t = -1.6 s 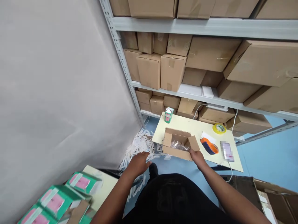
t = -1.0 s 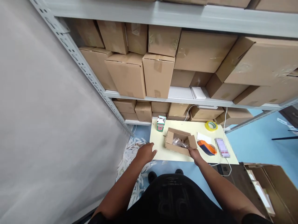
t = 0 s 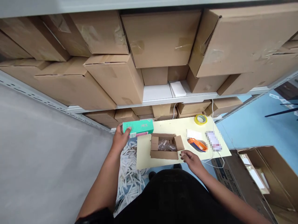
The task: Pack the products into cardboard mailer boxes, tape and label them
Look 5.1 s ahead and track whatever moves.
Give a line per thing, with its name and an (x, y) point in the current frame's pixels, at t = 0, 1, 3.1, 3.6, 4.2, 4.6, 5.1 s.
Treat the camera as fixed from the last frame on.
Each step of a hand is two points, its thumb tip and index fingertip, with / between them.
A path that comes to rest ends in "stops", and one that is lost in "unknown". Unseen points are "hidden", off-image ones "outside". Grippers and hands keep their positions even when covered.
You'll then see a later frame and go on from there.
green product box: (138, 128) (135, 142) (177, 144) (178, 146) (167, 145) stops
left hand: (131, 128)/(127, 124) (122, 146)/(121, 142) (154, 140)/(156, 137) (160, 144)/(154, 131) (152, 144)/(153, 147) (152, 146)/(153, 148) (155, 148)/(155, 144)
right hand: (182, 153)/(180, 152) (155, 140)/(155, 142) (185, 141)/(188, 140) (186, 143)/(189, 142) (174, 141)/(179, 141) (174, 140)/(176, 139) (178, 142)/(182, 140)

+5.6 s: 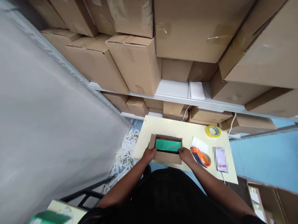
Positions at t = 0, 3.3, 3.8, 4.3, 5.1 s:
small cardboard mailer box: (167, 149) outside outside outside outside
green product box: (168, 146) outside outside outside outside
right hand: (179, 147)/(179, 152) outside outside outside outside

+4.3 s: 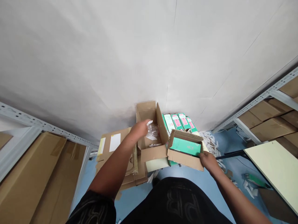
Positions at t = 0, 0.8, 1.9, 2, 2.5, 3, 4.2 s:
small cardboard mailer box: (186, 150) (249, 169) outside outside outside outside outside
green product box: (186, 147) (248, 165) outside outside outside outside hidden
small white plastic packet: (150, 126) (261, 172) (296, 172) outside outside outside hidden
left hand: (148, 126)/(150, 123) (253, 168)/(255, 160) (289, 162)/(285, 151) (293, 163)/(288, 153) outside/(292, 154) (297, 157)/(294, 152) (297, 160)/outside
right hand: (200, 154)/(199, 158) (253, 171)/(248, 172) outside outside outside outside outside

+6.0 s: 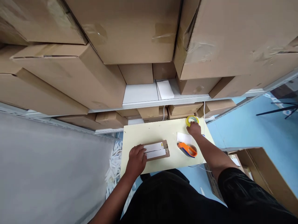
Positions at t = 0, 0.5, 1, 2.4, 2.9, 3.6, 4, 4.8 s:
small cardboard mailer box: (155, 151) (155, 150) (155, 155) (153, 153) (154, 150) (154, 152) (148, 154) (148, 154)
yellow tape roll: (192, 121) (192, 121) (170, 147) (183, 127) (188, 123) stops
orange and blue tape dispenser: (187, 149) (187, 149) (187, 149) (187, 149) (187, 149) (187, 149) (167, 158) (153, 161)
left hand: (145, 154)/(147, 150) (144, 158)/(147, 154) (156, 145)/(157, 137) (144, 158)/(146, 151) (148, 160)/(149, 153) (144, 158)/(147, 155) (149, 155)/(152, 152) (139, 160)/(141, 163)
right hand: (188, 126)/(189, 125) (190, 124)/(192, 124) (172, 154)/(173, 150) (182, 132)/(182, 130) (186, 131)/(186, 130) (187, 153)/(189, 153) (172, 159)/(172, 158) (157, 161)/(166, 161)

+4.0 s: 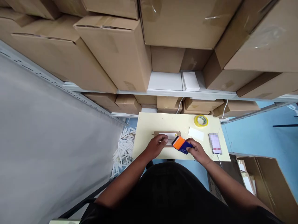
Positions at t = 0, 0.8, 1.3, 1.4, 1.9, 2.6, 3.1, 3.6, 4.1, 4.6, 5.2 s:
orange and blue tape dispenser: (183, 146) (169, 146) (165, 152) (165, 150) (173, 138) (169, 136) (189, 135) (188, 140) (187, 139) (185, 140) (189, 137)
left hand: (166, 140)/(168, 138) (156, 143)/(157, 146) (158, 147)/(158, 153) (157, 146)/(157, 150) (147, 134)/(148, 137) (164, 147)/(162, 131) (165, 146)/(163, 131) stops
right hand: (187, 148)/(186, 147) (173, 147)/(181, 149) (168, 160)/(166, 148) (169, 160)/(168, 149) (179, 146)/(178, 138) (174, 144)/(173, 136) (191, 145)/(191, 138) (188, 149)/(189, 134) (190, 148)/(188, 134) (189, 148)/(187, 132) (195, 144)/(189, 132)

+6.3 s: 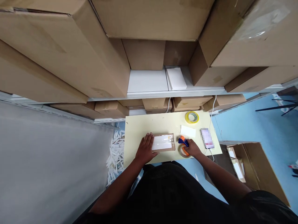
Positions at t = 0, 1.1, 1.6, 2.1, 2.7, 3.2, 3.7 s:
small cardboard mailer box: (162, 142) (157, 142) (158, 142) (158, 142) (158, 144) (153, 143) (152, 147)
orange and blue tape dispenser: (184, 146) (183, 143) (183, 145) (180, 158) (180, 163) (171, 166) hidden
left hand: (158, 151)/(154, 135) (145, 140)/(144, 140) (165, 147)/(165, 153) (177, 150)/(175, 155) (175, 137)/(174, 135) (169, 131)/(167, 128) (146, 166)/(143, 147)
right hand: (186, 147)/(185, 143) (182, 143)/(185, 139) (187, 145)/(186, 140) (180, 165)/(178, 152) (181, 161)/(179, 160) (172, 165)/(170, 162) unknown

